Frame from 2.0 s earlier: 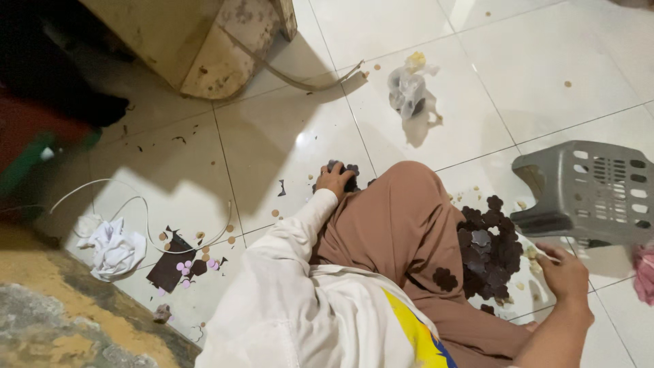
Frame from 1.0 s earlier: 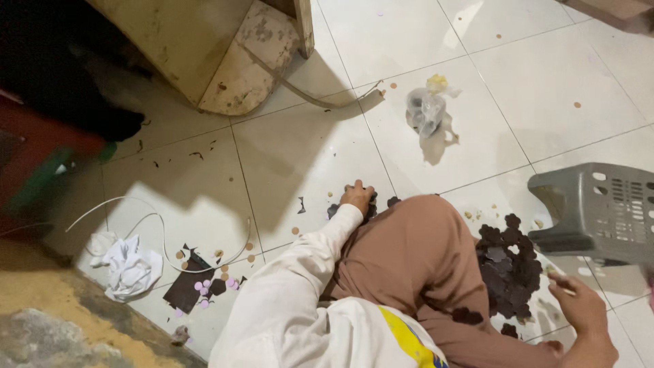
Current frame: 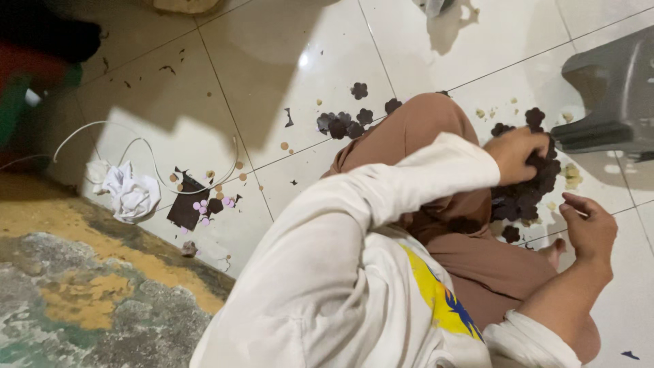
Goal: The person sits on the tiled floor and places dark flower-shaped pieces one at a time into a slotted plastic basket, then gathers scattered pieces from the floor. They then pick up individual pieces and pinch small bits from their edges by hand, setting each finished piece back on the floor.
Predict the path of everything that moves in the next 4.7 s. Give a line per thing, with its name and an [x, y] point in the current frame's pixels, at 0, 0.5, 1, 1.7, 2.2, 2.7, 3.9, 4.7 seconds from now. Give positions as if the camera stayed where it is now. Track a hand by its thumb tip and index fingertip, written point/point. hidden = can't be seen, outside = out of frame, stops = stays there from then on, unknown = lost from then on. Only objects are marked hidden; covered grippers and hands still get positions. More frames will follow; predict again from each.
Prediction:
handful of dark flower pieces: [342, 124] [342, 124] [342, 124] [338, 118] [357, 89] [370, 86] [552, 157] hidden
left hand: [539, 168]/[555, 147] [439, 74]/[464, 50] [407, 119]/[425, 98] [346, 157]/[323, 98] [374, 128]/[355, 63] [387, 95]/[383, 75] [552, 183]/[578, 146] [365, 107]/[367, 71]
right hand: [562, 201]/[565, 192] [561, 203]/[566, 190] [554, 200]/[560, 185] [556, 206]/[561, 195] [550, 206]/[555, 195] [546, 205]/[550, 195] [556, 200]/[560, 188] [550, 202]/[553, 191]

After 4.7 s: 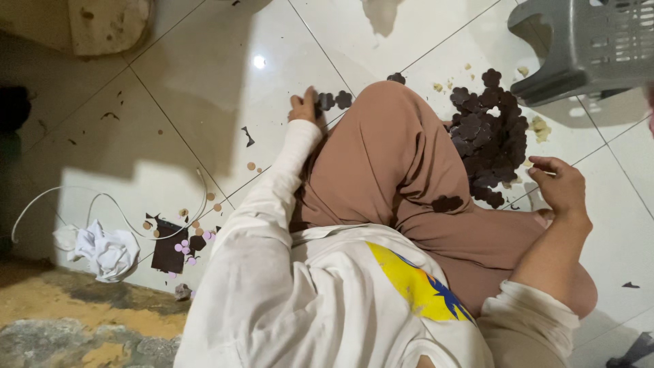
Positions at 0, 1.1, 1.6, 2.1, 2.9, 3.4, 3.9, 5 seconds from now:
small bunch of dark flower pieces: [326, 102] [353, 43] [468, 93] hidden hidden hidden hidden hidden
dark flower piece: [454, 202] [454, 202] [452, 201] [491, 180] hidden hidden hidden hidden
dark flower piece: hidden [338, 106] [338, 106] [339, 105] [423, 70] hidden hidden hidden
left hand: [324, 114]/[316, 77] [371, 51]/[362, 38] [470, 101]/[484, 74] [341, 106]/[347, 99] [413, 78]/[415, 72] outside outside [459, 111]/[463, 102]
right hand: [528, 168]/[530, 157] [511, 172]/[511, 164] [448, 204]/[458, 197] [484, 181]/[495, 172] [510, 163]/[520, 159] [353, 170]/[367, 150] unknown

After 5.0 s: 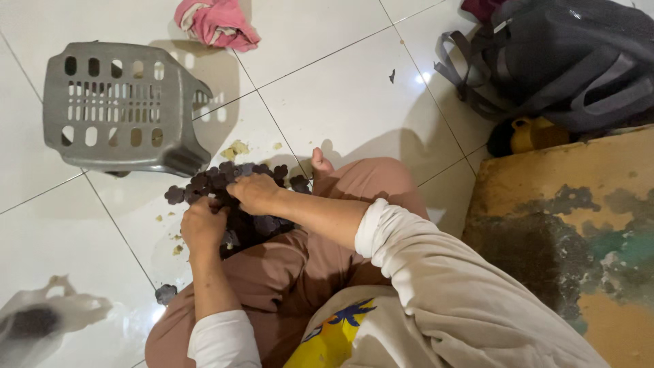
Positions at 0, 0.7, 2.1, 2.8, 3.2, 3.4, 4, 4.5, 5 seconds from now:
dark flower piece: hidden hidden [212, 196] [213, 193] [228, 180] [227, 180] [223, 174] [219, 171] [217, 167]
left hand: [227, 209]/[217, 203] [226, 203]/[220, 205] [206, 197]/[206, 198] [213, 193]/[212, 194] [227, 184]/[220, 186] [226, 185]/[219, 185] [221, 179]/[216, 179] [218, 174]/[214, 174] [217, 172]/[212, 172]
right hand: [240, 202]/[230, 191] [236, 205]/[225, 197] [211, 195]/[213, 191] [217, 191]/[217, 189] [231, 181]/[230, 177] [232, 178]/[230, 174] [229, 172]/[227, 169] [225, 170]/[222, 166] [225, 165]/[222, 163]

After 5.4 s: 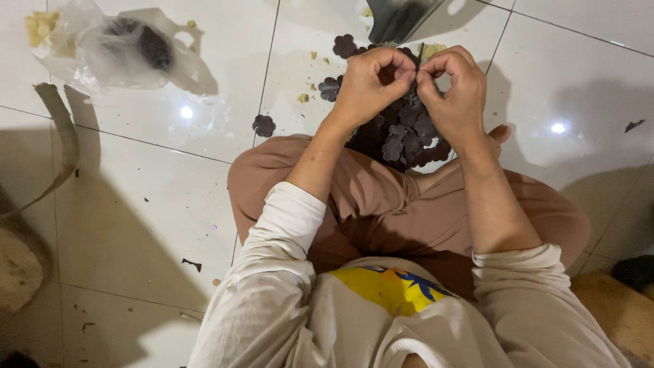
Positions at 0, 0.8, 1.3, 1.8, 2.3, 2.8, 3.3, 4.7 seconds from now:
dark flower piece: [419, 63] [423, 57] [424, 58] [424, 59] [428, 61] [425, 62] [430, 68] [558, 74]
left hand: [411, 75]/[409, 70] [416, 70]/[414, 67] [416, 67]/[415, 64] [417, 68]/[412, 63] [417, 65]/[420, 65] [419, 68]/[419, 67] [418, 69]/[414, 71] [400, 106]/[407, 89]
right hand: [423, 74]/[429, 71] [424, 69]/[430, 67] [425, 70]/[433, 69] [427, 69]/[431, 67] [436, 69]/[436, 68] [425, 73]/[430, 61] [438, 63]/[439, 63] [440, 85]/[446, 68]

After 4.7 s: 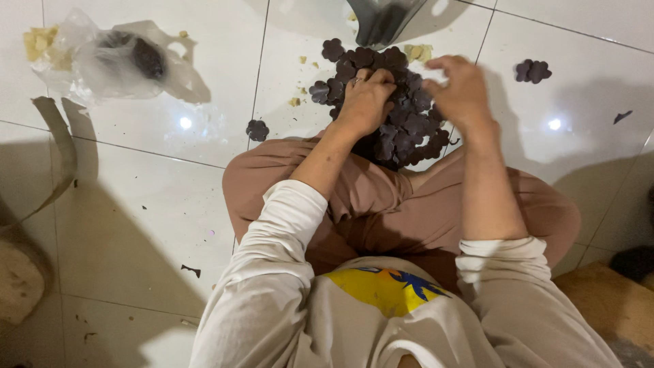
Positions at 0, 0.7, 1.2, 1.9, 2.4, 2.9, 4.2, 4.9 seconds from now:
dark flower piece: [384, 86] [404, 71] [408, 73] [406, 63] [410, 69] [412, 73] [418, 84] [529, 62]
left hand: [389, 108]/[395, 91] [402, 71]/[401, 65] [407, 73]/[404, 69] [403, 67]/[403, 68] [410, 73]/[400, 74] [405, 71]/[397, 77] [409, 87]/[403, 87] [359, 98]/[364, 91]
right hand: [427, 85]/[431, 68] [415, 69]/[413, 62] [413, 72]/[414, 67] [421, 68]/[419, 63] [416, 67]/[418, 66] [425, 65]/[425, 63] [429, 82]/[429, 77] [509, 61]/[515, 43]

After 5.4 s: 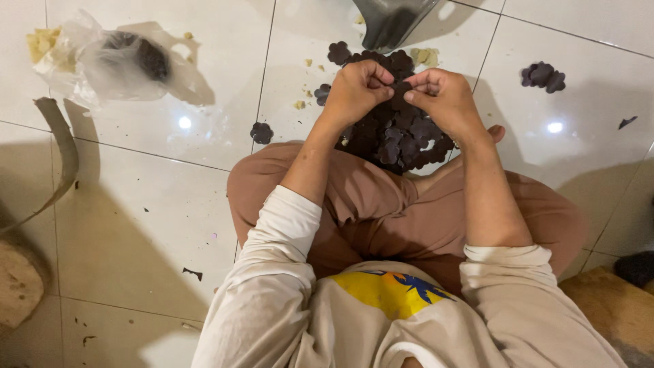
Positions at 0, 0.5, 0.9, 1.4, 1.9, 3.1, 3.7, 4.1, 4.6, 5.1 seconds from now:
dark flower piece: [400, 91] [405, 87] [409, 85] [409, 84] [414, 81] [411, 79] [459, 55] [482, 72] [546, 83] [546, 83]
dark flower piece: hidden hidden hidden hidden hidden hidden hidden [406, 86] [399, 89] [434, 91]
left hand: [392, 91]/[387, 83] [400, 82]/[399, 87] [402, 78]/[401, 80] [403, 82]/[401, 78] [409, 80]/[406, 79] [409, 81]/[403, 79] [396, 71]/[394, 70] [405, 90]/[404, 76] [406, 96]/[403, 90] [423, 86]/[427, 90]
right hand: [407, 95]/[408, 84] [411, 87]/[411, 80] [415, 79]/[414, 77] [415, 80]/[413, 82] [415, 82]/[416, 82] [415, 76]/[414, 75] [459, 56]/[457, 57] [495, 69]/[494, 64] [473, 79]/[477, 68] [436, 78]/[439, 70]

